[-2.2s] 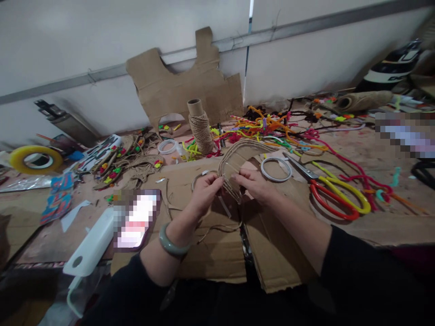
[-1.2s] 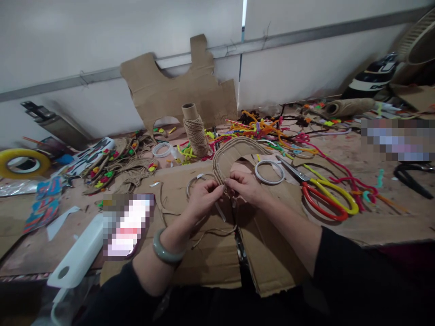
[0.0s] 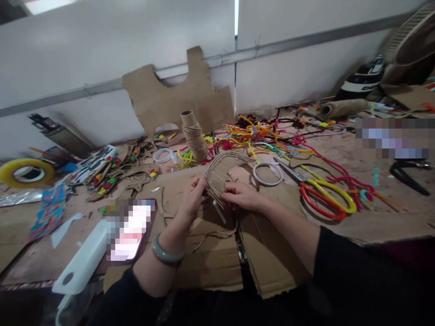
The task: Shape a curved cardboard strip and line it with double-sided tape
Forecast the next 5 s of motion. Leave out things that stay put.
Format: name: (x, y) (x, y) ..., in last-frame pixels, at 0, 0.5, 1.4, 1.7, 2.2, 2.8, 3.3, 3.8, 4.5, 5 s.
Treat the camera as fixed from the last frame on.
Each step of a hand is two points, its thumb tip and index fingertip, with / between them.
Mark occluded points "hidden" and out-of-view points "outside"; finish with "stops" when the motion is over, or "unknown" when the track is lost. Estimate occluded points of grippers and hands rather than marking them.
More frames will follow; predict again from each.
curved cardboard strip edged with twine: (223, 167) (218, 178) (224, 200) (224, 200) (224, 200) (224, 200) (224, 200) (224, 171) (223, 172) (220, 167)
left hand: (208, 176)/(208, 188) (200, 179)/(203, 183) (198, 172)/(197, 181) (217, 190)/(216, 203) unknown
right hand: (217, 198)/(227, 201) (236, 168)/(235, 176) (230, 189)/(233, 195) (271, 152)/(273, 154) (360, 139)/(358, 136) (267, 184)/(268, 183) (232, 192)/(232, 193) (233, 171)/(232, 166) (231, 171)/(233, 169) (241, 159)/(240, 160)

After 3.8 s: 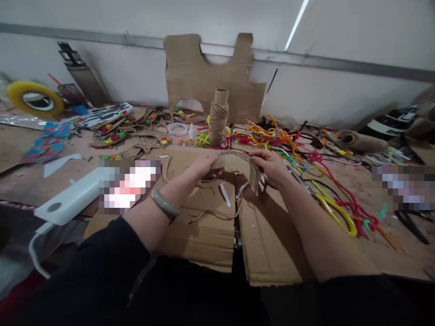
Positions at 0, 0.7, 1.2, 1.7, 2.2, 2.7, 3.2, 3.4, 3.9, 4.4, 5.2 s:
curved cardboard strip edged with twine: (237, 161) (235, 162) (234, 156) (233, 151) (231, 145) (232, 146) (239, 164) (243, 179) (245, 169) (253, 161) (223, 154)
strip of white tape backing paper: (225, 195) (225, 195) (225, 195) (225, 195) (223, 192) (264, 172) (304, 152) hidden hidden hidden (280, 171)
left hand: (222, 158)/(222, 164) (220, 159)/(224, 164) (220, 154)/(219, 158) (214, 155)/(214, 153) (212, 152)/(210, 150) (212, 152)/(212, 150) (225, 163)/(225, 162) (230, 174)/(231, 173) (221, 172)/(215, 175) (206, 167)/(207, 169) (212, 148)/(211, 152)
right hand: (249, 161)/(248, 158) (249, 160)/(248, 161) (261, 152)/(258, 155) unknown

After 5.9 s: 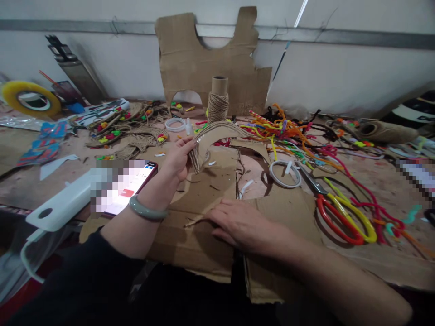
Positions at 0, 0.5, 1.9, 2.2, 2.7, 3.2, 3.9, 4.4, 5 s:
curved cardboard strip edged with twine: (224, 133) (231, 159) (236, 200) (236, 200) (236, 200) (236, 200) (236, 200) (238, 185) (239, 175)
short piece of jute twine: (206, 218) (270, 162) (232, 165) (229, 154) (225, 175) (220, 172) (225, 170) hidden hidden
left hand: (199, 142)/(198, 138) (212, 153)/(211, 150) (221, 166)/(222, 167) (210, 153)/(210, 154) (206, 149)/(206, 151) (200, 145)/(199, 145) (213, 158)/(215, 158) (224, 163)/(221, 173) (228, 165)/(221, 176)
right hand: (214, 232)/(211, 228) (268, 148)/(271, 149) (249, 166)/(244, 167) (252, 164)/(246, 162) (251, 178)/(242, 181) (251, 188)/(240, 192) (243, 179)/(244, 184) (243, 175)/(242, 178) (248, 167)/(248, 168)

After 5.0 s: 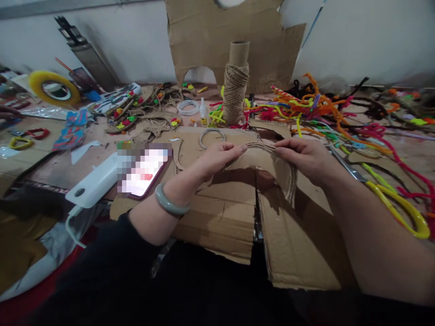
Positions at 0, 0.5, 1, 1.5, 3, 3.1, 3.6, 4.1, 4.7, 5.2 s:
curved cardboard strip edged with twine: (262, 158) (259, 142) (242, 140) (251, 149) (264, 173) (264, 173) (270, 186) (260, 203) (263, 209) (263, 209)
left hand: (248, 149)/(240, 160) (236, 131)/(234, 137) (215, 117)/(214, 125) (227, 131)/(224, 133) (250, 139)/(248, 151) (250, 140)/(247, 150) (249, 145)/(246, 150) (235, 172)/(240, 174) (236, 171)/(230, 179) (239, 166)/(232, 174)
right hand: (271, 151)/(270, 152) (272, 144)/(278, 146) unknown

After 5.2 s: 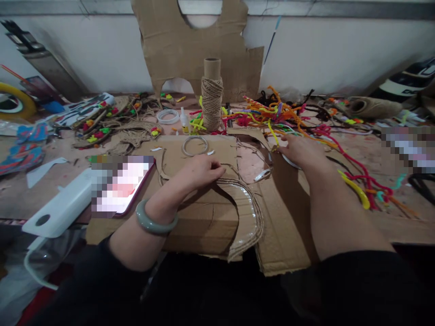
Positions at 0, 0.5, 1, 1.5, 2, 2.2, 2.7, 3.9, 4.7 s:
curved cardboard strip edged with twine: (247, 206) (247, 206) (247, 206) (247, 206) (247, 206) (247, 206) (247, 206) (235, 164) (232, 158)
white double-sided tape roll: (291, 155) (268, 118) (235, 149) (217, 140) (229, 140) (230, 141) (235, 145) (278, 160) (251, 181)
left hand: (223, 169)/(217, 178) (219, 147)/(221, 150) (224, 142)/(228, 141) (230, 143)/(222, 150) (229, 145)/(219, 136) (231, 149)/(224, 139) (226, 147)/(217, 148) (225, 142)/(219, 142) (234, 147)/(233, 144)
right hand: (279, 147)/(282, 140) (277, 122)/(274, 105) (250, 146)/(242, 141) (228, 157)/(223, 143) (232, 158)/(222, 138) (232, 159)/(221, 142) (233, 156)/(224, 148) (275, 116)/(273, 127) (236, 150)/(238, 158)

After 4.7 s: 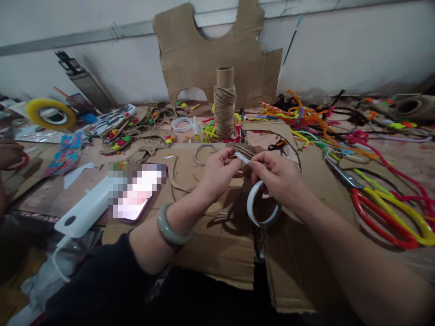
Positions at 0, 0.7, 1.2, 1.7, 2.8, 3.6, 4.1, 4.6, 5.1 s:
curved cardboard strip edged with twine: (243, 172) (243, 175) (244, 174) (245, 174) (244, 176) (242, 174) (239, 172) (237, 170) (232, 168)
left hand: (246, 160)/(245, 155) (246, 161)/(248, 155) (246, 158)/(246, 158) (243, 158)/(242, 162) (246, 159)/(243, 161) (245, 163)/(242, 164) (241, 158)/(238, 163) (240, 164)/(243, 165) (229, 157)/(226, 163)
right hand: (248, 163)/(250, 171) (249, 163)/(251, 172) (250, 162)/(251, 173) (249, 165)/(251, 174) (250, 165)/(247, 160) (251, 167)/(247, 158) (251, 166)/(248, 170) (246, 168)/(246, 163) (253, 170)/(240, 164)

